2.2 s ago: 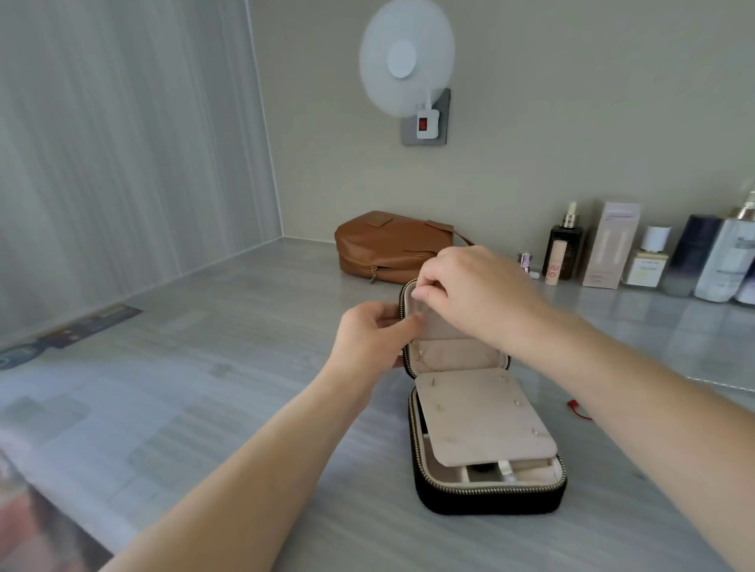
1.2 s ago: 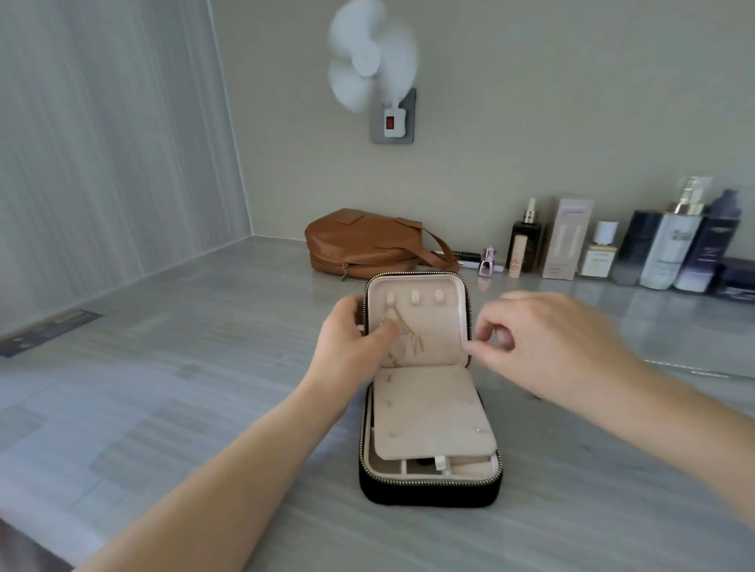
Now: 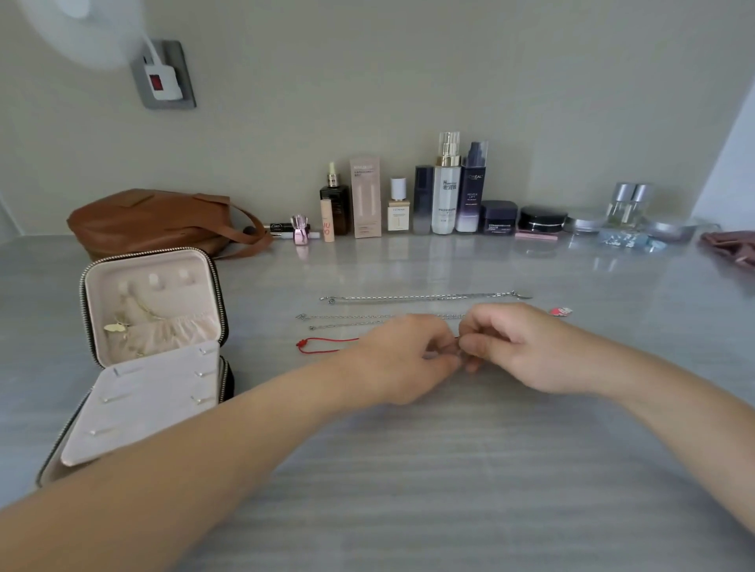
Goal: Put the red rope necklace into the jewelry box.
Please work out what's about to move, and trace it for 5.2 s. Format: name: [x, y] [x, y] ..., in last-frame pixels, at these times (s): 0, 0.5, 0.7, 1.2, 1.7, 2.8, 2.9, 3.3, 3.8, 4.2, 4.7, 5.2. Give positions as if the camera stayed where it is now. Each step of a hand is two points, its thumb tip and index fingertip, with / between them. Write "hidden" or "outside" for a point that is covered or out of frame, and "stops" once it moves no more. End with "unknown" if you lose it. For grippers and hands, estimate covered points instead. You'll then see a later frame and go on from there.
red rope necklace: [454, 347] [427, 342] [422, 342] [431, 325] [424, 314] [342, 292] [349, 303] [341, 349] [354, 355] [352, 287] [371, 382] [398, 391]
left hand: [462, 357]/[456, 360] [409, 328]/[401, 341] [400, 325]/[390, 336] [436, 354]/[436, 315] [421, 316]/[424, 321] [301, 267]/[306, 298] [304, 281]/[308, 309] [296, 317]/[292, 333] [358, 273]/[383, 302] [327, 279]/[331, 311] [347, 390]/[350, 372] [367, 348]/[334, 371]
right hand: [453, 337]/[462, 353] [444, 342]/[435, 325] [442, 336]/[438, 327] [445, 316]/[451, 332] [411, 306]/[420, 318] [359, 340]/[364, 342] [375, 349]/[375, 348] [377, 374]/[387, 375] [359, 327]/[357, 337] [414, 240]/[412, 264] [456, 356]/[481, 368] [473, 405]/[493, 420]

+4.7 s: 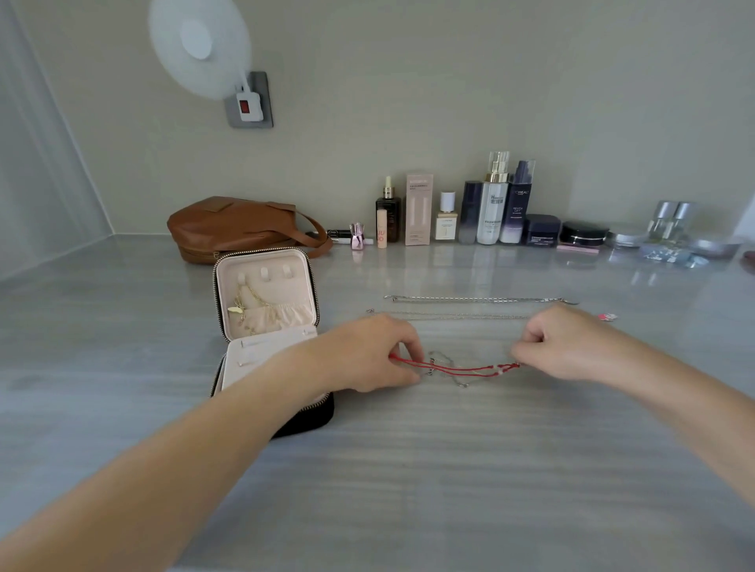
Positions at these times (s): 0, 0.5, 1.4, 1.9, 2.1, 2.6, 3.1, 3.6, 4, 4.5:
red rope necklace: [436, 368] [462, 376] [430, 390] [413, 367] [374, 309] [307, 210] [236, 288] [227, 294] [237, 271] [236, 315]
left hand: [422, 371]/[422, 357] [439, 337]/[409, 355] [444, 330]/[439, 335] [413, 232]/[433, 268] [382, 224]/[418, 276] [302, 179]/[303, 205] [259, 182]/[253, 207] [251, 217]/[203, 235] [226, 213]/[268, 256] [262, 262]/[255, 290]
right hand: [515, 348]/[540, 357] [532, 389]/[552, 401] [457, 342]/[463, 341] [412, 276]/[417, 275] [418, 225]/[425, 223] [371, 268]/[377, 282] [199, 232]/[213, 233] [205, 256]/[235, 257] [223, 216]/[243, 224] [253, 277]/[262, 248]

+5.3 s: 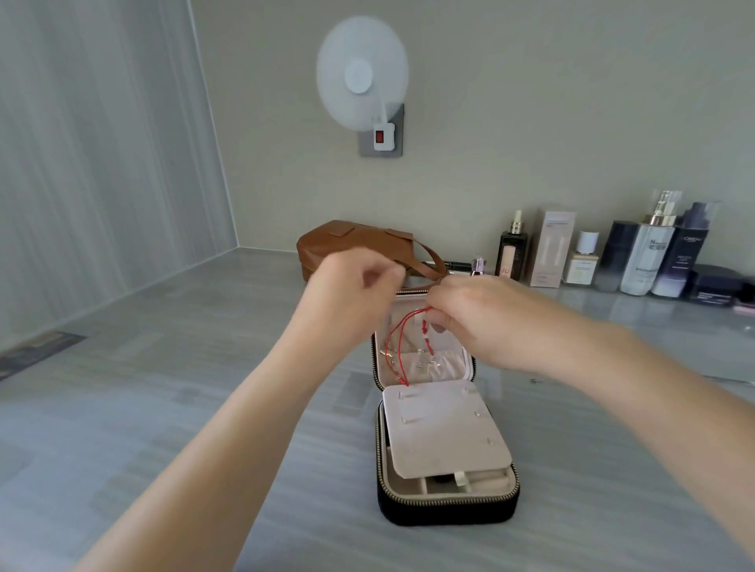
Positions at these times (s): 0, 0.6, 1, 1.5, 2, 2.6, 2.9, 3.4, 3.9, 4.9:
black zippered jewelry box: [440, 410] [442, 413] [442, 415] [444, 413] [445, 414] [445, 416] [448, 417] [454, 420] [452, 422] [455, 430]
red rope necklace: [410, 336] [405, 341] [408, 325] [425, 348] [422, 367] [404, 347] [405, 346] [410, 344] [429, 347] [426, 359]
silver chain necklaces with pendants: [725, 380] [725, 380] [725, 380] [725, 380] [725, 380] [725, 380] [725, 380] [725, 380] [725, 380] [648, 382]
left hand: [398, 263]/[399, 279] [406, 308]/[405, 297] [421, 321]/[425, 294] [425, 321]/[428, 327] [419, 324]/[420, 338] [413, 316]/[398, 298] [412, 309]/[404, 300] [419, 312]/[412, 305] [417, 319]/[407, 304] [608, 345]/[589, 326]
right hand: [427, 311]/[429, 320] [403, 303]/[416, 304] [427, 307]/[439, 318] [422, 311]/[443, 325] [433, 314]/[450, 325] [429, 333]/[427, 325] [407, 297]/[423, 302] [434, 302]/[457, 328] [435, 339]/[463, 367] [641, 386]/[675, 402]

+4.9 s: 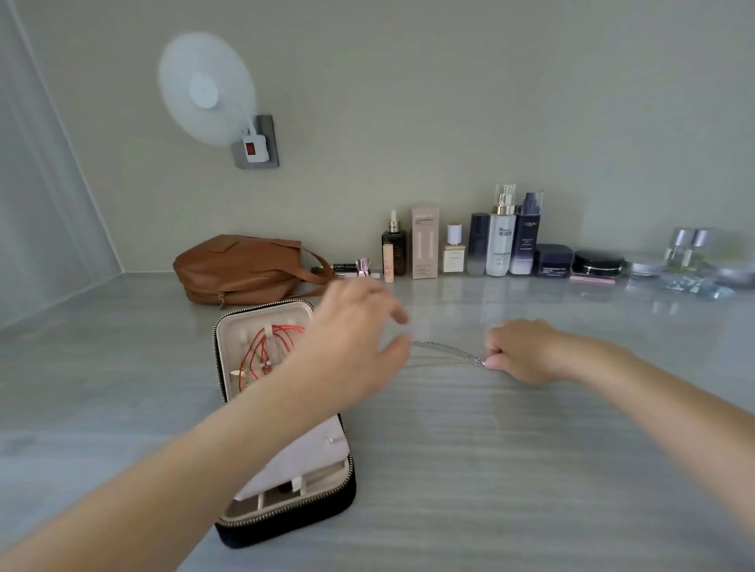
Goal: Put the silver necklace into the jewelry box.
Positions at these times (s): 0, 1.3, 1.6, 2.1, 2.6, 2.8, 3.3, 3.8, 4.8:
black zippered jewelry box: [285, 436] [285, 436] [285, 436] [285, 436] [285, 436] [285, 436] [280, 422] stops
silver chain necklaces with pendants: [460, 354] [392, 321] [322, 303] [244, 361] [257, 348] [279, 345] [278, 358] [270, 351] [271, 354]
left hand: [413, 328]/[407, 313] [413, 286]/[427, 293] [346, 301]/[359, 325] [284, 318]/[287, 339] [286, 303]/[289, 324] [273, 291]/[263, 274] [292, 318]/[270, 293] [287, 319]/[273, 300] [285, 314]/[270, 304]
right hand: [481, 357]/[501, 366] [364, 227]/[359, 227] [346, 228]/[341, 231] [257, 331]/[255, 308] [291, 300]/[292, 316] [288, 300]/[294, 311] [288, 318]/[297, 323] [297, 313]/[293, 304] [301, 324]/[314, 330]

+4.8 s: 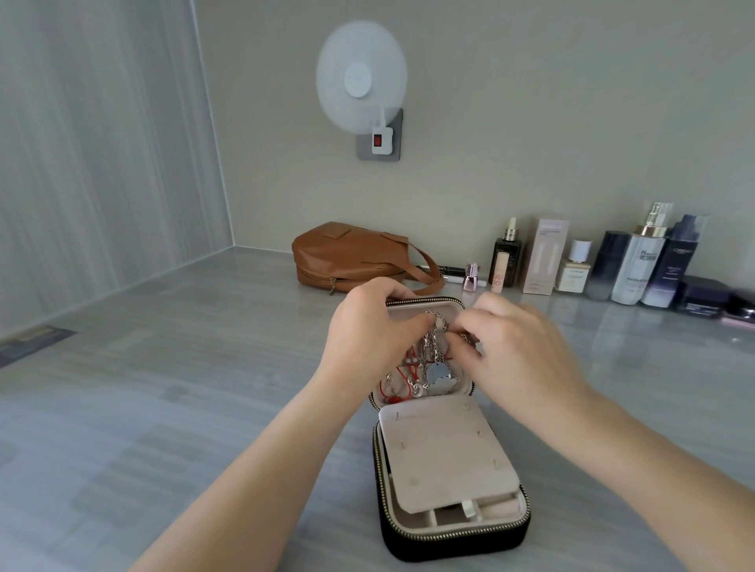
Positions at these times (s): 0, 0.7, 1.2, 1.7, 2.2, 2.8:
right hand: [452, 326]/[461, 334] [463, 322]/[463, 324] [454, 332]/[451, 334] [447, 318]/[450, 324] [454, 307]/[457, 317] [466, 327]/[461, 332]

